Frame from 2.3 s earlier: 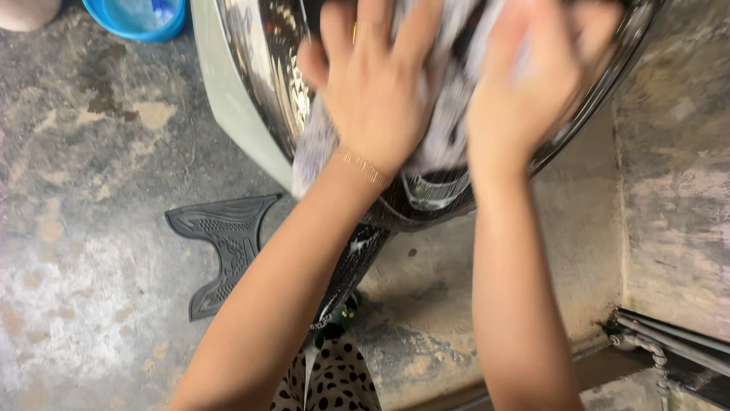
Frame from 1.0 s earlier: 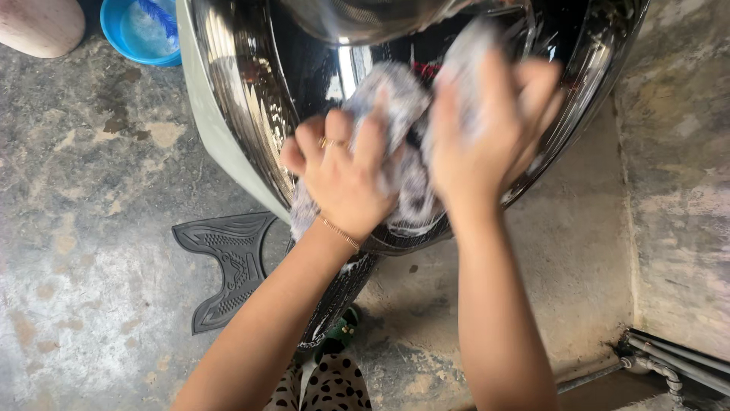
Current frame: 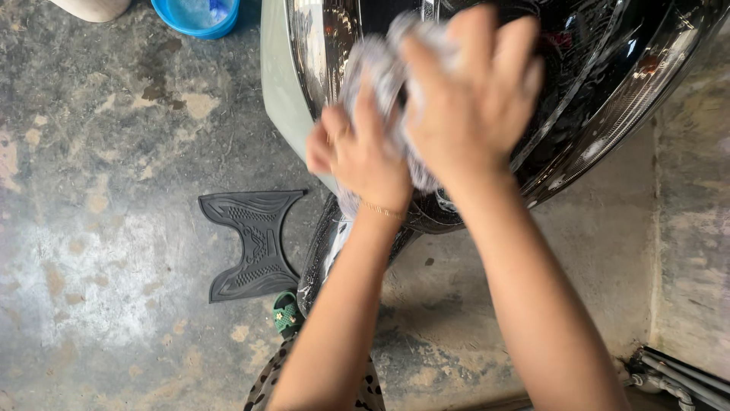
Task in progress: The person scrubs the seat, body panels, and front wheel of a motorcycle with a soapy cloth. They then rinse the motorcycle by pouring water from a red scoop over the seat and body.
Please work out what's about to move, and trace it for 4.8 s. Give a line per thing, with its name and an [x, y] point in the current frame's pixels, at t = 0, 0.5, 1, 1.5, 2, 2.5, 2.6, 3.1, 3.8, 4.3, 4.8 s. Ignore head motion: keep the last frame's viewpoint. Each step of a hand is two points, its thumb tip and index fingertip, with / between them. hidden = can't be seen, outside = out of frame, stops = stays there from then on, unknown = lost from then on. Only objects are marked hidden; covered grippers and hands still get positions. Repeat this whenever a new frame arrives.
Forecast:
grey soapy cloth: [394, 80] [396, 122] [379, 46] [368, 177] [362, 289] [368, 273] [373, 244] [370, 259] [347, 288] [348, 283] [355, 281]
left hand: [397, 104]/[372, 79] [380, 148]/[378, 124] [367, 58]/[362, 21] [361, 198]/[359, 165] [314, 275]/[300, 264] [336, 242]/[326, 229] [365, 255]/[360, 237] [365, 266]/[366, 245] [333, 259]/[318, 242] [325, 256]/[311, 240] [331, 260]/[318, 243]
right hand: [426, 74]/[416, 45] [404, 123]/[412, 97] [377, 73]/[397, 63] [366, 193]/[380, 180] [406, 279]/[430, 266] [419, 259]/[425, 250] [396, 252]/[405, 244] [416, 239]/[426, 228] [393, 260]/[404, 249] [396, 254]/[412, 242] [409, 245]/[424, 234]

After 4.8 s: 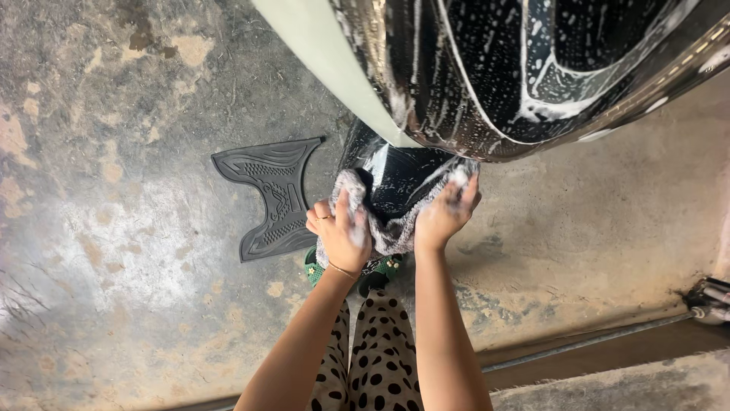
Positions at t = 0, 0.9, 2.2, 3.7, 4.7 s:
grey soapy cloth: [391, 232] [352, 262] [328, 189] [377, 170] [361, 213]
left hand: [360, 210]/[343, 191] [333, 234]/[323, 220] [332, 193]/[326, 189] [358, 134]/[351, 123] [347, 194]/[346, 185]
right hand: [453, 184]/[472, 167] [399, 246]/[404, 239] [344, 159]/[352, 143] [422, 171]/[459, 158] [356, 198]/[385, 186]

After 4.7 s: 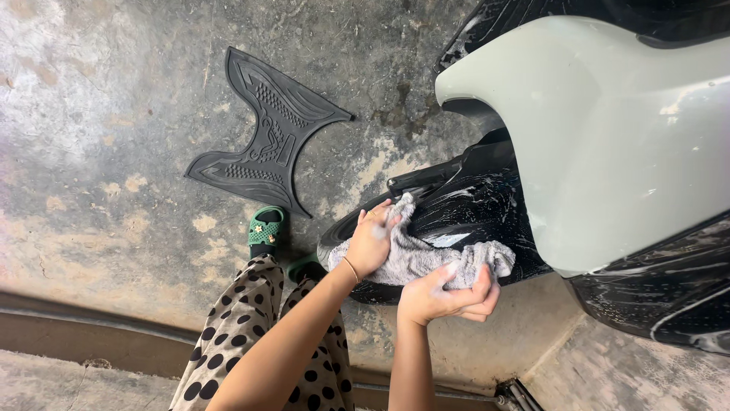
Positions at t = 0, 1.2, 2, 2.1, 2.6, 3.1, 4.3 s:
grey soapy cloth: [420, 258] [414, 238] [390, 249] stops
left hand: [399, 221]/[398, 209] [406, 237]/[407, 212] [376, 247]/[376, 224] [377, 246]/[376, 224] [384, 236]/[387, 224] [382, 235]/[385, 221] [379, 238]/[378, 230]
right hand: [454, 261]/[483, 267] [424, 246]/[443, 242] [397, 259]/[412, 254] [398, 259]/[414, 252] [399, 260]/[413, 252] [400, 262]/[411, 251] [407, 273]/[413, 263]

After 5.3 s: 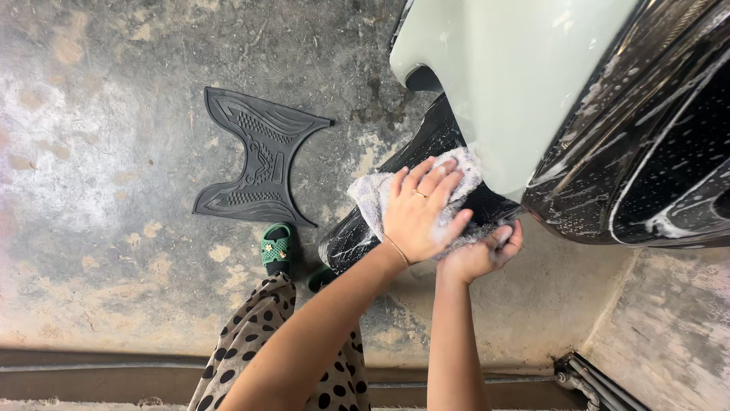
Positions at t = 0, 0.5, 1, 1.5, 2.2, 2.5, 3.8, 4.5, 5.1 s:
grey soapy cloth: [451, 188] [435, 204] [423, 221] [415, 229] [409, 242] [407, 244] [406, 243] [393, 239] [351, 311]
left hand: [466, 215]/[456, 174] [444, 207]/[434, 175] [428, 208]/[415, 177] [418, 215]/[403, 183] [408, 222]/[391, 190] [405, 224]/[387, 193] [405, 224]/[391, 196] [391, 213]/[383, 190] [339, 273]/[335, 273]
right hand: [511, 231]/[514, 219] [508, 230]/[511, 221] [499, 234]/[503, 223] [488, 240]/[491, 229] [478, 245]/[480, 233] [474, 248]/[476, 234] [471, 243]/[481, 236] [462, 246]/[474, 238] [391, 306]/[381, 295]

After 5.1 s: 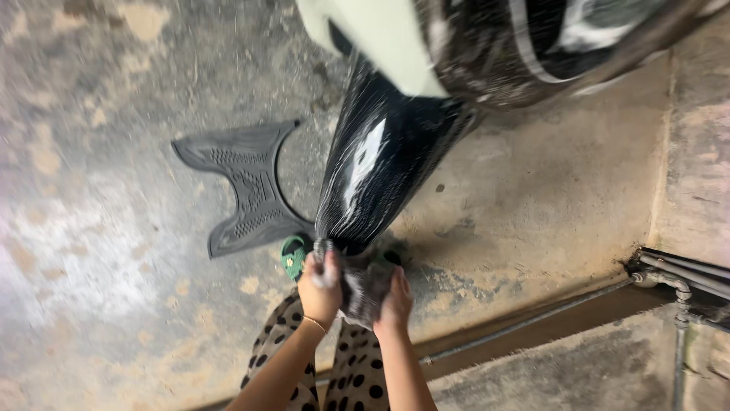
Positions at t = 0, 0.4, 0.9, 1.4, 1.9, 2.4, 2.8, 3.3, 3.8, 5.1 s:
grey soapy cloth: [360, 285] [421, 268] [534, 281] outside [684, 6] outside [696, 26] outside [500, 186] [481, 96]
left hand: [331, 252]/[329, 256] [402, 231]/[395, 230] [500, 257]/[483, 243] [720, 52]/outside [632, 71]/[677, 24] outside [656, 50]/[675, 17] outside [487, 202]/[474, 193] [476, 132]/[484, 114]
right hand: [400, 266]/[388, 261] [458, 256]/[443, 247] [563, 267]/[548, 252] outside [687, 22]/outside outside [659, 22]/outside outside [506, 155]/[499, 146] [518, 50]/[516, 33]

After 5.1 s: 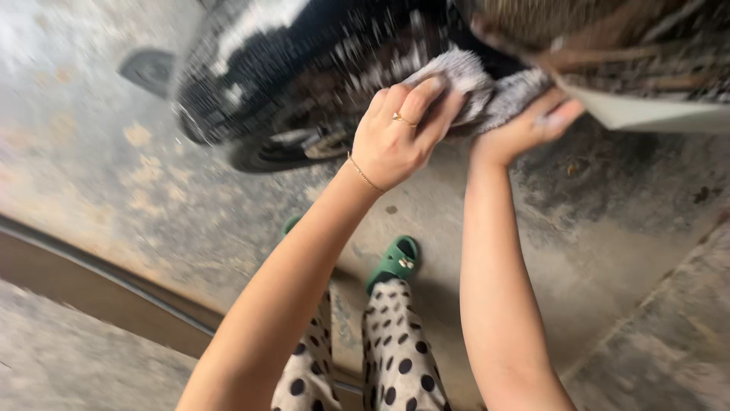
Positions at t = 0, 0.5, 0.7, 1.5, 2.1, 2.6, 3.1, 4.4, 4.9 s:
grey soapy cloth: [479, 94] [451, 180] [483, 133] [445, 116] [413, 134] [402, 142] [416, 133] [411, 129] [394, 149]
left hand: [433, 115]/[456, 85] [408, 178]/[396, 161] [424, 139]/[410, 125] [432, 120]/[423, 92] [394, 132]/[390, 116] [388, 141]/[387, 123] [405, 130]/[400, 117] [399, 133]/[393, 117] [377, 153]/[377, 141]
right hand: [563, 88]/[576, 70] [505, 165]/[508, 153] [556, 126]/[587, 102] [466, 110]/[477, 100] [433, 117]/[467, 110] [415, 153]/[420, 137] [426, 130]/[437, 125] [420, 118]/[436, 115] [393, 153]/[406, 147]

